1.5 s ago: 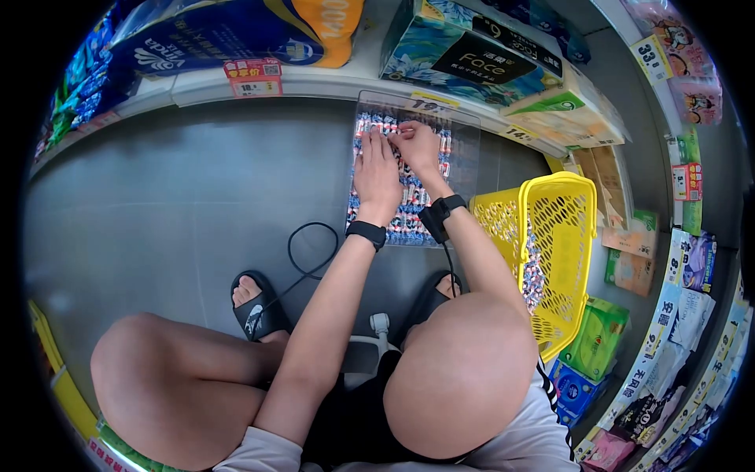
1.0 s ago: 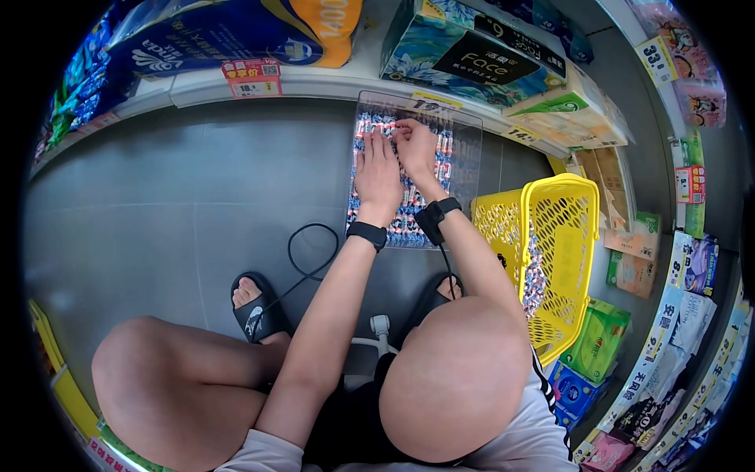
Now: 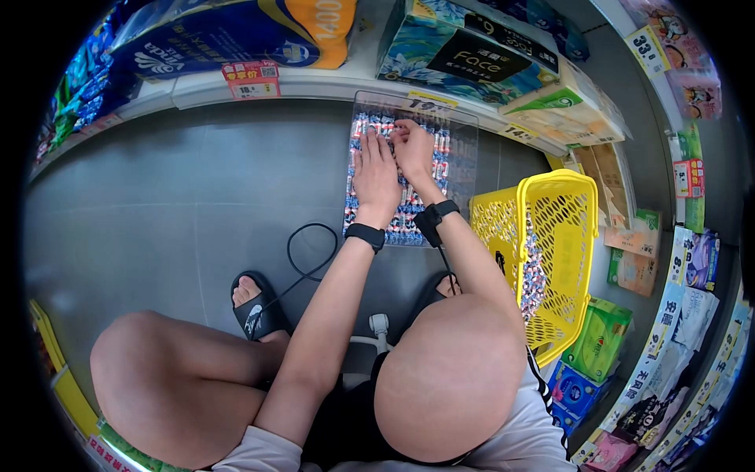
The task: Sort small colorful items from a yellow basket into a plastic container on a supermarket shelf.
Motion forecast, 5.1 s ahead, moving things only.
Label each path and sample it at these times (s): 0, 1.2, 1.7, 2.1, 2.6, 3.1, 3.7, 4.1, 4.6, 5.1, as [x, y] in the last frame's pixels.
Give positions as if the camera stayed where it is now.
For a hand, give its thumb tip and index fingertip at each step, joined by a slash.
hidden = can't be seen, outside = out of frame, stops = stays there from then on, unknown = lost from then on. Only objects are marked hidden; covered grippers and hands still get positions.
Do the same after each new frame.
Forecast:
blue and white wrapped candy: hidden hidden hidden hidden hidden hidden hidden hidden [553, 212] [442, 147]
left hand: [388, 171]/[380, 133] [544, 266]/[545, 260] [547, 276]/[549, 271] [536, 256]/[535, 249] [524, 251]/[521, 246] [524, 252]/[520, 247] [542, 253]/[538, 250] [550, 252]/[550, 248] [527, 216]/[544, 212] [416, 166]/[434, 151]
right hand: [395, 131]/[397, 121] [556, 264]/[557, 253] [531, 273]/[536, 260] [513, 267]/[518, 249] [517, 267]/[517, 252] [519, 270]/[515, 256] [538, 269]/[537, 259] [554, 268]/[557, 252] [556, 242]/[555, 215] [446, 155]/[447, 144]

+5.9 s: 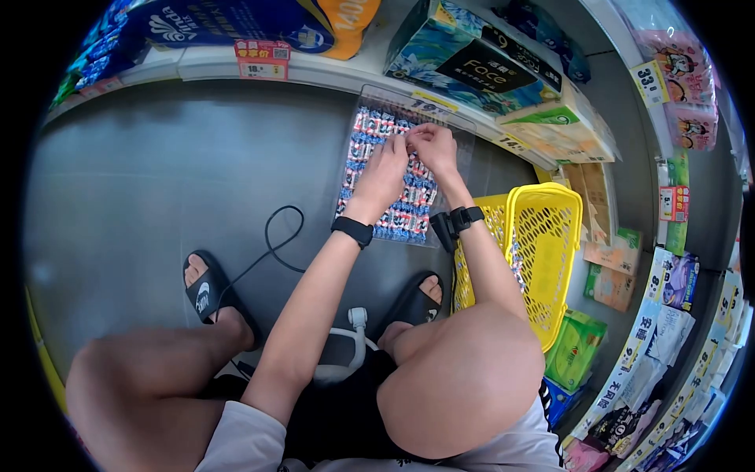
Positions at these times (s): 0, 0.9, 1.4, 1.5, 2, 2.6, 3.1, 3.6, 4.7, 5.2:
blue and white wrapped candy: [407, 138] [395, 130] [395, 128] [396, 128] [426, 140] hidden hidden hidden hidden hidden
left hand: [394, 167]/[400, 143] [383, 162]/[391, 133] [383, 159]/[391, 131] [384, 160]/[391, 132] [418, 175]/[422, 162] [533, 237]/[534, 232] [524, 259]/[526, 258] [513, 255]/[512, 250] [499, 258]/[495, 253] [506, 265]/[502, 258]
right hand: [406, 133]/[409, 133] [396, 128]/[403, 119] [397, 129]/[401, 120] [397, 129]/[402, 120] [432, 142]/[432, 134] [552, 232]/[553, 224] [521, 264]/[524, 254] [489, 272]/[490, 264] [496, 274]/[502, 254] [491, 276]/[493, 259]

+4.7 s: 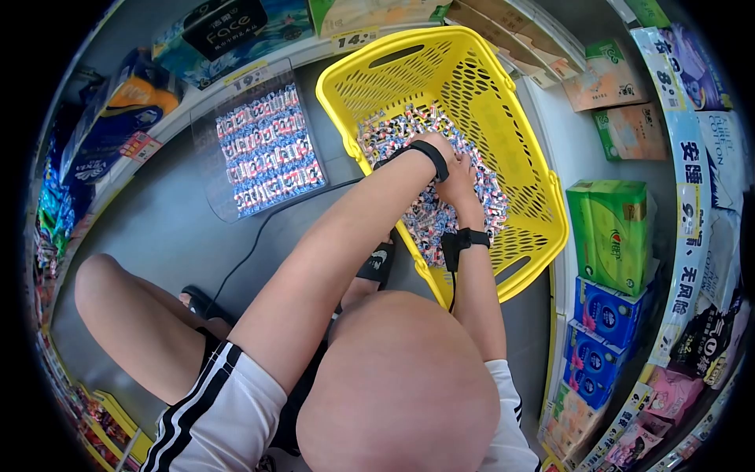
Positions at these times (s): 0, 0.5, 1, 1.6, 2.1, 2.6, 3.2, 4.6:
blue and white wrapped candy: hidden hidden [459, 160] [362, 125] [249, 122] [247, 124] [255, 110] hidden
left hand: [439, 159]/[436, 155] [445, 160]/[438, 156] [445, 157]/[447, 148] [344, 119]/[352, 109] [242, 122]/[248, 106] [244, 135]/[247, 107] [246, 139]/[249, 116] [278, 124]/[285, 109]
right hand: [441, 178]/[435, 152] [441, 183]/[433, 164] [439, 158]/[447, 149] [362, 131]/[364, 115] [253, 130]/[255, 115] [247, 142]/[244, 126] [256, 112]/[261, 106] [275, 128]/[272, 105]

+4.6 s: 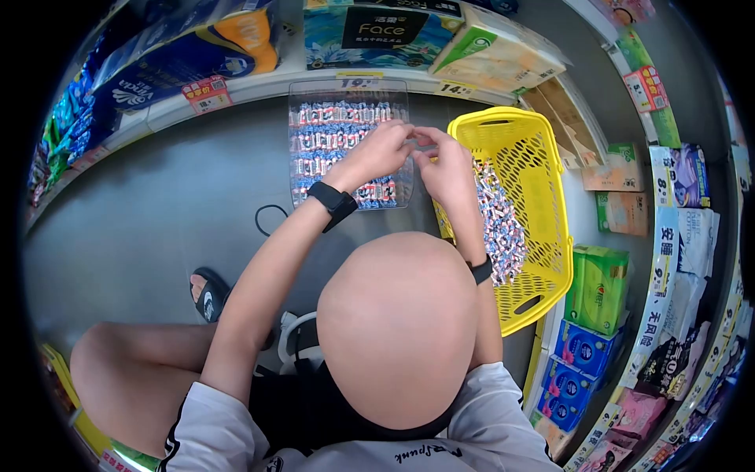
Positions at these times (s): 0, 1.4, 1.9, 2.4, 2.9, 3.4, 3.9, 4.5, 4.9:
yellow shopping basket: [505, 215] [516, 219] [518, 206] [512, 205] [508, 205] [512, 206] [512, 206] [520, 204] [520, 204]
left hand: [408, 143]/[415, 133] [490, 186]/[483, 160] [503, 170]/[517, 124] [487, 198]/[490, 178] [465, 211]/[491, 173] [471, 205]/[495, 165] [473, 205]/[496, 167] [526, 207]/[528, 203] [512, 188]/[508, 184]
right hand: [419, 149]/[420, 128] [569, 266]/[565, 247] [560, 269]/[558, 251] [553, 270]/[552, 253] [547, 275]/[546, 258] [542, 275]/[544, 260] [541, 275]/[544, 260] [545, 232]/[554, 214] [505, 208]/[505, 189]

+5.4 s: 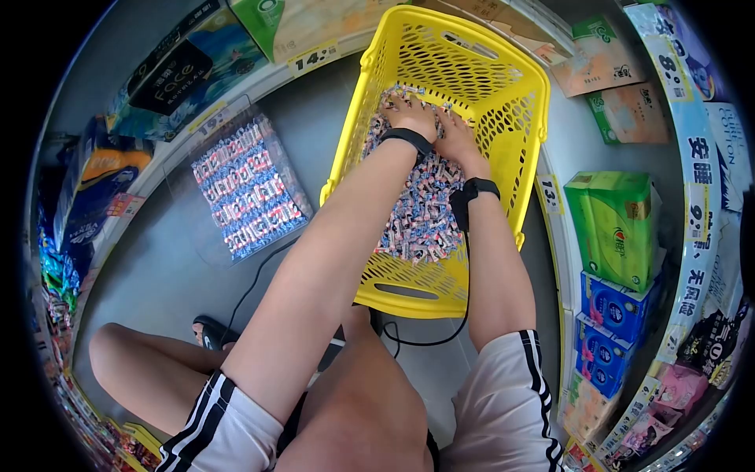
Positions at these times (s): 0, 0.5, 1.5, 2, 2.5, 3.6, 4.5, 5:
left hand: [427, 125]/[424, 102] [410, 147]/[405, 134] [402, 189]/[406, 156] [404, 205]/[405, 169] [396, 233]/[399, 205] [420, 177]/[416, 173] [404, 142]/[383, 118] [408, 144]/[392, 131]
right hand: [427, 135]/[437, 103] [412, 167]/[417, 148] [412, 179]/[412, 167] [411, 185]/[413, 173] [410, 210]/[413, 203] [468, 196]/[442, 179] [398, 122]/[387, 106] [406, 154]/[394, 138]

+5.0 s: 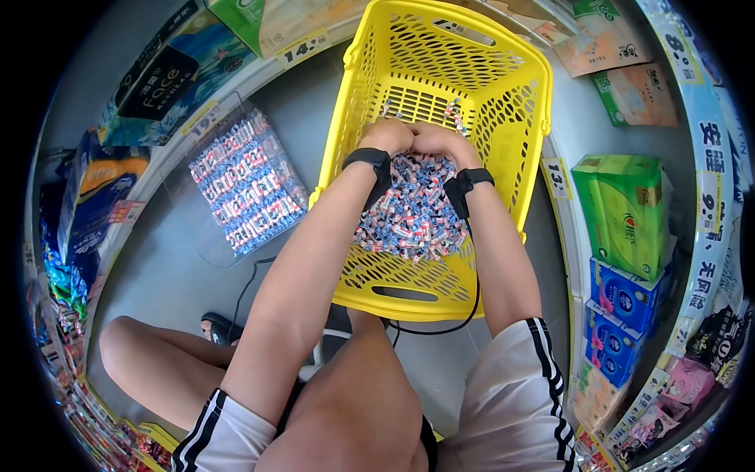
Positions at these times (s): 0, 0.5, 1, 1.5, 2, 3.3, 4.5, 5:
blue and white wrapped candy: hidden hidden hidden hidden hidden hidden [362, 228] [220, 174]
left hand: [407, 131]/[390, 118] [420, 125]/[394, 138] [443, 145]/[409, 153] [438, 194]/[403, 203] [418, 222]/[383, 228] [355, 230]/[361, 224] [350, 229]/[349, 214] [222, 182]/[216, 185]
right hand: [406, 141]/[394, 125] [393, 155]/[396, 153] [397, 191]/[406, 183] [411, 252]/[403, 213] [435, 254]/[399, 232] [419, 250]/[398, 240] [359, 216]/[362, 215] [221, 166]/[223, 149]

